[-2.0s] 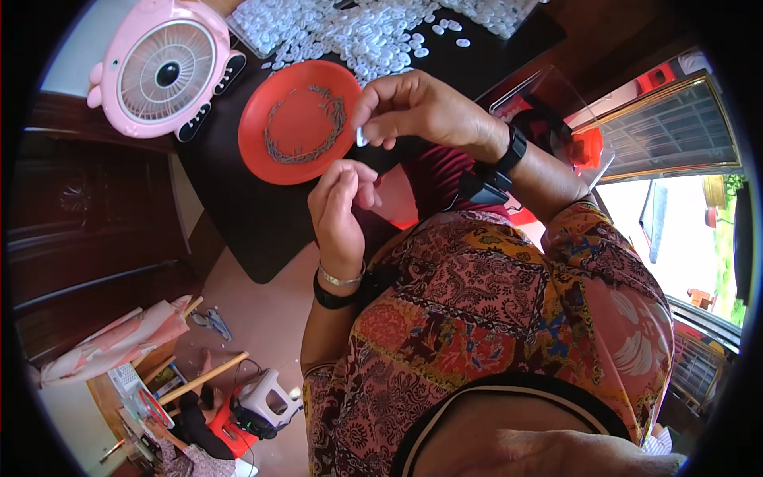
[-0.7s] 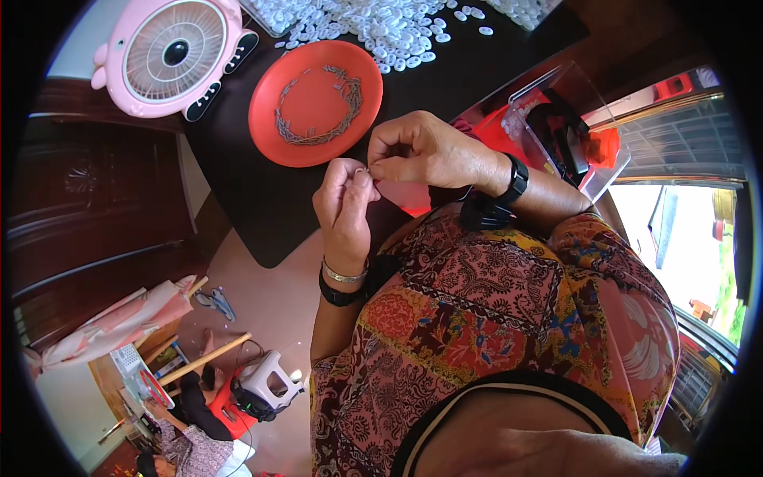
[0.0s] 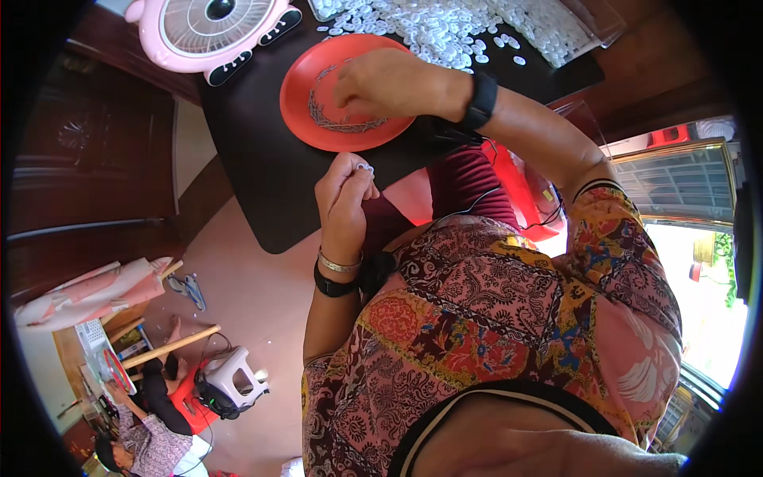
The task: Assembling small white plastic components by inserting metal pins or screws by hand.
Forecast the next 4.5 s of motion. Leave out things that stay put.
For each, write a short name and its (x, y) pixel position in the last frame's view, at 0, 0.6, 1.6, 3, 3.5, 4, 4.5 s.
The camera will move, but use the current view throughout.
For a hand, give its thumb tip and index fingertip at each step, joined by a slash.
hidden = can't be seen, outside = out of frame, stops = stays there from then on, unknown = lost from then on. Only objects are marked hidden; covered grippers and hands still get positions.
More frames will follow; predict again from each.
white oval plastic piece: (365, 169) (383, 172) (341, 123) (332, 111) (341, 114) (345, 121) (348, 121)
small metal pin: hidden hidden (358, 67) (345, 88) (349, 107) (350, 113) (352, 114)
left hand: (362, 169)/(369, 177) (382, 174)/(387, 180) (343, 126)/(342, 133) (326, 114)/(337, 118) (339, 115)/(345, 126) (345, 121)/(344, 136) (348, 124)/(346, 137)
right hand: (353, 104)/(347, 99) (376, 89)/(370, 86) (360, 58)/(367, 70) (360, 89)/(367, 89) (361, 107)/(366, 106) (362, 115)/(362, 110) (367, 117)/(370, 112)

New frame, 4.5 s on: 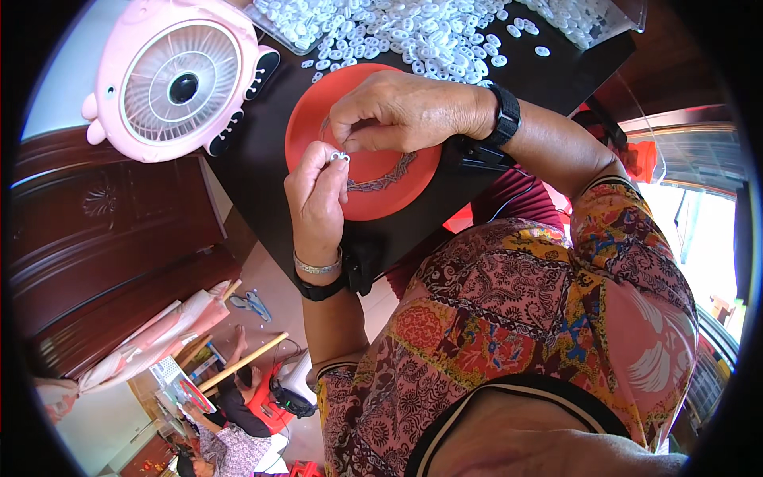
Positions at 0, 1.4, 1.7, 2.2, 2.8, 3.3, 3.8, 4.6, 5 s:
white oval plastic piece: (340, 156) (348, 162) (330, 149) (316, 142) (305, 135) (369, 156) (378, 164) (365, 161) (369, 163)
small metal pin: (341, 149) (346, 156) (331, 142) (316, 135) (342, 141) (370, 149) (377, 158) (366, 153) (371, 155)
white oval plastic piece: hidden hidden hidden hidden (463, 25) (384, 110) (366, 137) (373, 138) (375, 143)
left hand: (340, 159)/(342, 171) (344, 163)/(348, 176) (331, 150)/(333, 166) (315, 142)/(320, 156) (303, 137)/(310, 149) (363, 159)/(374, 162) (374, 163)/(386, 169) (362, 162)/(369, 176) (370, 164)/(371, 181)
right hand: (355, 148)/(357, 142) (358, 155)/(363, 148) (357, 127)/(353, 121) (482, 25)/(482, 22) (469, 29)/(457, 19) (394, 103)/(380, 102) (374, 138)/(354, 131) (381, 133)/(368, 130) (384, 137)/(373, 135)

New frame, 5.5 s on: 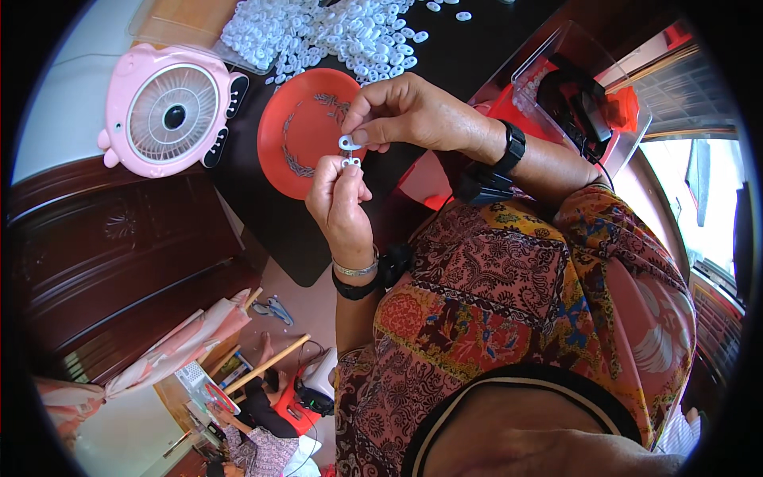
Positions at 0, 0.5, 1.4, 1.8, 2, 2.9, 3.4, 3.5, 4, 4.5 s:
white oval plastic piece: (349, 143) (350, 154) (361, 150) (360, 156) (361, 157) hidden hidden hidden hidden hidden
white oval plastic piece: outside outside outside outside outside outside (433, 7) (430, 9) (417, 17) (406, 13)
left hand: (350, 164)/(355, 180) (351, 162)/(355, 183) (348, 152)/(371, 159) (340, 158)/(363, 164) (343, 159)/(363, 169) (347, 173)/(370, 178) (354, 171)/(373, 179) (354, 174)/(372, 181) (360, 172)/(379, 180) (362, 172)/(381, 180)
right hand: (357, 141)/(347, 138) (360, 154)/(350, 149) (373, 170)/(358, 151) (371, 177)/(355, 153) (371, 175)/(356, 154) outside outside (443, 0)/outside (420, 17)/(416, 16) (412, 15)/(415, 12)

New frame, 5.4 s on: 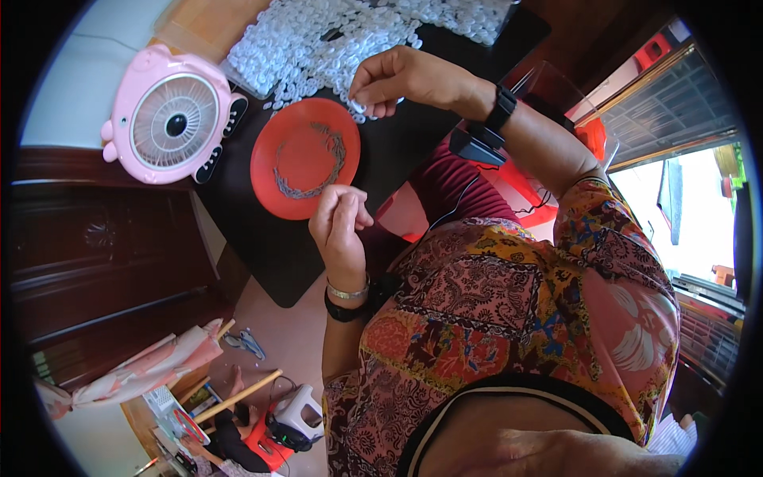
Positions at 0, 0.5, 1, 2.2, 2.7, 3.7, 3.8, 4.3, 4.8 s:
white oval plastic piece: (356, 106) (352, 202) (333, 208) (329, 212) (326, 210) (362, 190) (362, 189) (363, 191) (366, 199)
small metal pin: hidden hidden hidden hidden hidden (367, 168) (364, 178) (364, 186) (362, 189)
left hand: (346, 193)/(363, 199) (359, 202)/(368, 203) (333, 209)/(346, 221) (335, 210)/(344, 221) (329, 209)/(340, 218) (360, 192)/(366, 204) (360, 192)/(366, 205) (360, 194)/(366, 208) (364, 196)/(366, 212)
right hand: (359, 98)/(357, 104) (363, 201)/(357, 197) (341, 152)/(335, 147) (314, 110)/(315, 107) (311, 109)/(310, 105) (365, 155)/(365, 164) (363, 164)/(364, 171) (361, 178)/(363, 184) (365, 194)/(371, 188)

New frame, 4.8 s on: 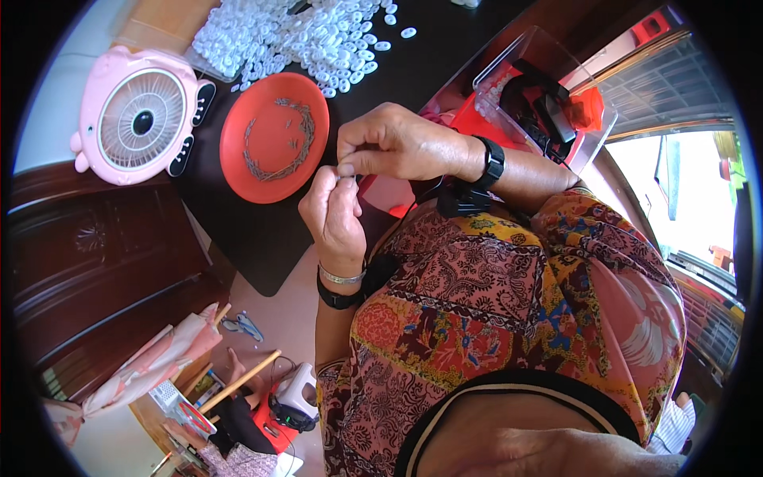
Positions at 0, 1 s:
right hand: (345, 173)/(352, 166) (397, 40)/(393, 34)

